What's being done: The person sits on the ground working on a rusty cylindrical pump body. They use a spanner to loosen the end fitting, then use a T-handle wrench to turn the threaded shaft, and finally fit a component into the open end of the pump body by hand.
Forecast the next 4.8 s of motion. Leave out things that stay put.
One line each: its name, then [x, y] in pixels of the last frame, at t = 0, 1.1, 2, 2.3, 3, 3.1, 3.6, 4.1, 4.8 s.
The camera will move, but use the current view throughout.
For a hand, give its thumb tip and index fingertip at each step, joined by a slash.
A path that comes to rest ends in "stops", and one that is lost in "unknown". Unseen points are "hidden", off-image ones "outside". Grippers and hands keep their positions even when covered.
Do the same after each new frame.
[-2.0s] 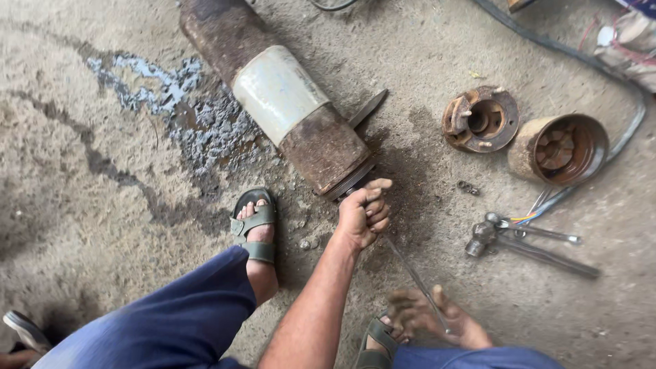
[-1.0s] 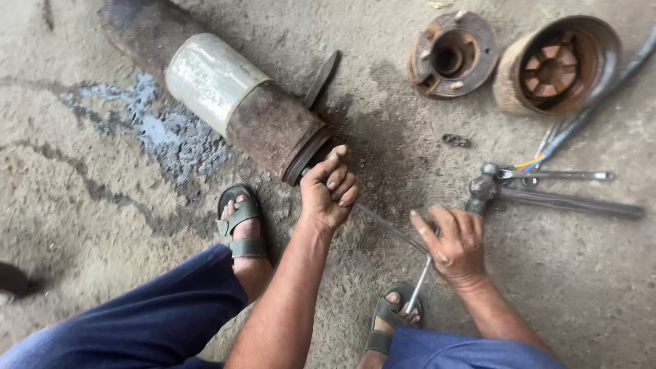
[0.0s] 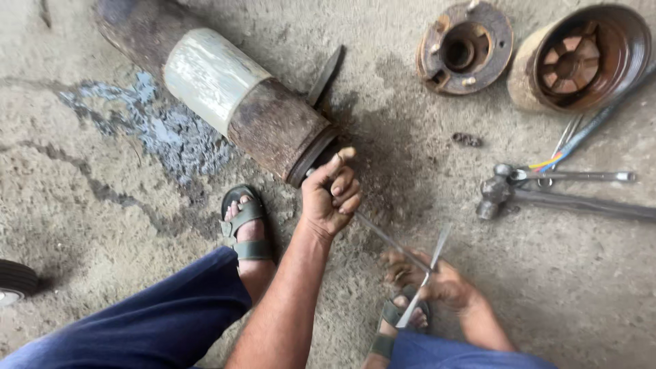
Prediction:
T-handle socket wrench: [379, 233] [382, 229] [383, 225] [378, 232] [382, 231] [375, 228] [372, 233] [370, 234] [363, 240]
left hand: [337, 156]/[350, 151] [337, 161]/[351, 152] [352, 165]/[359, 164] [353, 169]/[365, 172] [348, 166]/[361, 169] [348, 165]/[361, 167] [345, 168]/[359, 167] [334, 173]/[351, 175] [326, 185]/[341, 182]
right hand: [403, 277]/[398, 266] [413, 266]/[404, 246] [421, 256]/[433, 232] [472, 239]/[442, 241] [460, 299]/[437, 265] [439, 329]/[411, 292] [434, 329]/[412, 289] [418, 319]/[389, 307] [420, 249]/[419, 232]

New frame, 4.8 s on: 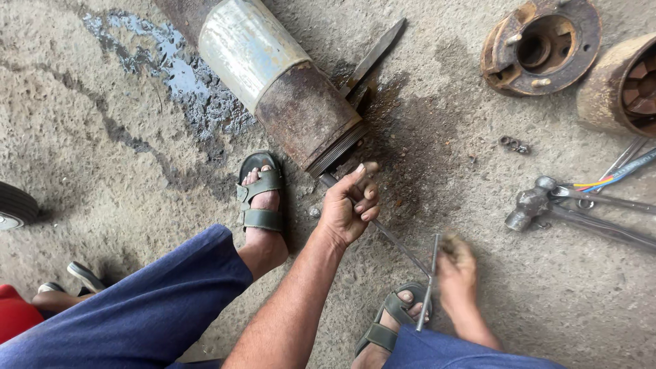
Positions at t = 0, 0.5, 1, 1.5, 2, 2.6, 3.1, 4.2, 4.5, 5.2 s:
T-handle socket wrench: [382, 231] [374, 237] [378, 240] [383, 237] [395, 236] [509, 226] [416, 225] [412, 211] [404, 205] [410, 211]
long dark bolt: hidden hidden hidden [326, 179] [379, 176] [446, 173] [530, 106] stops
left hand: [359, 167]/[373, 167] [353, 169]/[367, 169] [357, 177]/[372, 174] [352, 177]/[364, 176] [333, 174]/[343, 184] [456, 194]/[441, 205] [404, 198]/[412, 202] [384, 165]/[400, 184] [412, 192]/[426, 214] [411, 187]/[424, 207]
right hand: [436, 249]/[437, 232] [428, 339]/[412, 321] [433, 306]/[414, 274] [430, 292]/[429, 277] [434, 273]/[433, 265] [530, 289]/[506, 302] [458, 269]/[445, 291] [442, 252]/[437, 233] [466, 249]/[473, 224] [456, 242]/[475, 220]

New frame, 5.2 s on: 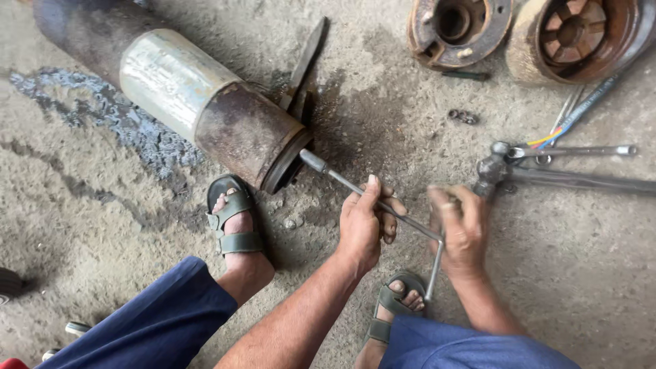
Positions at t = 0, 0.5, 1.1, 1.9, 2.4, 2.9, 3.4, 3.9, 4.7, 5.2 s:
T-handle socket wrench: [377, 202] [368, 209] [368, 204] [363, 205] [359, 223] [389, 186] [408, 156] [393, 199] [401, 171] [397, 161]
rusty cylindrical pump body: [179, 87] [179, 87] [179, 87] [179, 87] [179, 87] [179, 87] [170, 90] [172, 111] stops
left hand: [370, 179]/[387, 196] [366, 183]/[380, 201] [368, 181]/[384, 196] [371, 179]/[387, 193] [376, 194]/[389, 208] [407, 161]/[420, 176] [425, 123]/[446, 134] [408, 169]/[427, 177] [392, 158]/[401, 167] [369, 158]/[374, 162]
right hand: [430, 221]/[444, 196] [431, 230]/[428, 222] [414, 245]/[416, 226] [404, 257]/[402, 227] [408, 260]/[397, 240] [426, 241]/[417, 208] [475, 193]/[453, 184] [446, 218]/[431, 212] [457, 172]/[466, 176] [446, 160]/[459, 161]

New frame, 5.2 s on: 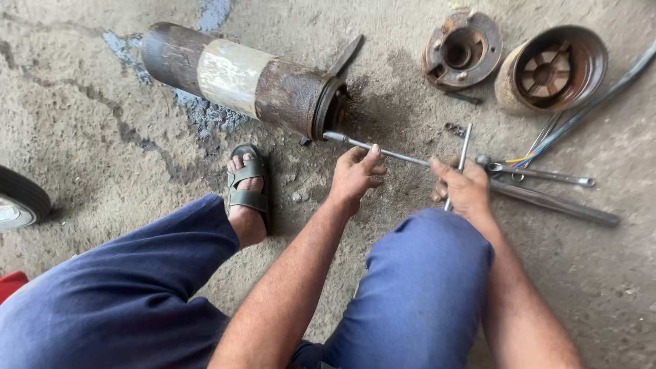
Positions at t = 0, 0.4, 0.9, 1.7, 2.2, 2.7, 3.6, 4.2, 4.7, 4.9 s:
T-handle socket wrench: [398, 156] [399, 160] [404, 159] [397, 169] [397, 177] [392, 176] [393, 174] [395, 170] [412, 188] [424, 200]
left hand: [375, 147]/[379, 154] [381, 148]/[384, 157] [376, 148]/[385, 156] [378, 151]/[384, 152] [375, 156]/[382, 158] [377, 154]/[384, 158] [380, 153]/[386, 156] [386, 153]/[393, 155] [418, 176]/[421, 179] [396, 165]/[394, 171]
right hand: [436, 161]/[448, 165] [435, 170]/[453, 175] [437, 189]/[448, 179] [471, 177]/[449, 171] [438, 194]/[431, 181] [454, 198]/[429, 189] [439, 189]/[446, 168] [451, 183]/[454, 165] [455, 223]/[444, 212] [472, 233]/[460, 226]

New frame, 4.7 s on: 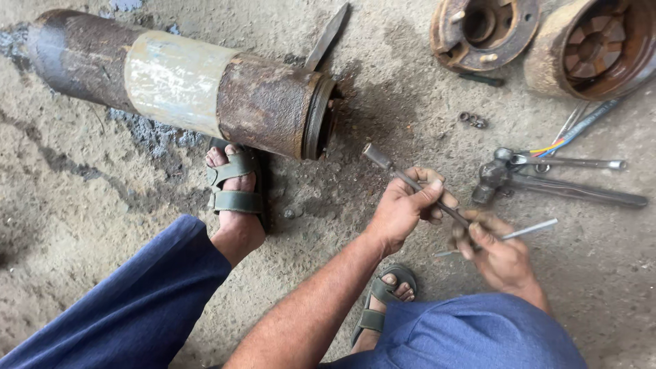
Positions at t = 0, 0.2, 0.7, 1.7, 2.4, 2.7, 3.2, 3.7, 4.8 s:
T-handle socket wrench: [425, 193] [437, 199] [436, 187] [518, 197] [431, 143] [433, 137] [432, 124] [438, 121] [424, 139]
rusty cylindrical pump body: [181, 85] [181, 85] [190, 83] [195, 96] stops
left hand: [436, 183]/[439, 186] [409, 173]/[405, 177] [322, 164]/[326, 147] [450, 155]/[451, 135] [449, 142]/[427, 130] [448, 135]/[427, 123] [449, 116]/[426, 118] [452, 118]/[426, 123] [465, 155]/[441, 144]
right hand: [477, 227]/[462, 214] [495, 236]/[480, 227] [469, 222]/[462, 217] [534, 248]/[537, 241] [510, 149]/[482, 158] [503, 136]/[481, 134] [499, 121]/[496, 114] [492, 140]/[495, 129] [486, 140]/[511, 100]

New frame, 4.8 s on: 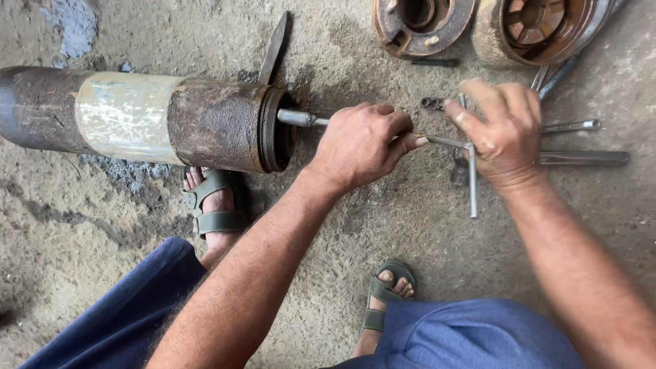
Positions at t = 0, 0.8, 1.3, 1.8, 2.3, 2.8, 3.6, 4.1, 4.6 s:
T-handle socket wrench: [384, 131] [382, 139] [378, 153] [381, 156] [380, 169] [381, 163] [385, 168] [379, 159] [379, 164]
left hand: [424, 141]/[402, 133] [416, 153]/[396, 145] [411, 164]/[398, 150] [410, 166]/[403, 149] [416, 177]/[395, 170] [515, 98]/[494, 78] [460, 264]/[454, 257] [453, 258]/[446, 251] [452, 252]/[455, 189]
right hand: [447, 122]/[463, 78] [442, 169]/[432, 134] [443, 164]/[433, 152] [454, 139]/[456, 124] [453, 179]/[418, 154] [447, 174]/[441, 144] [448, 109]/[440, 103] [467, 88]/[481, 72] [485, 75]/[474, 80]

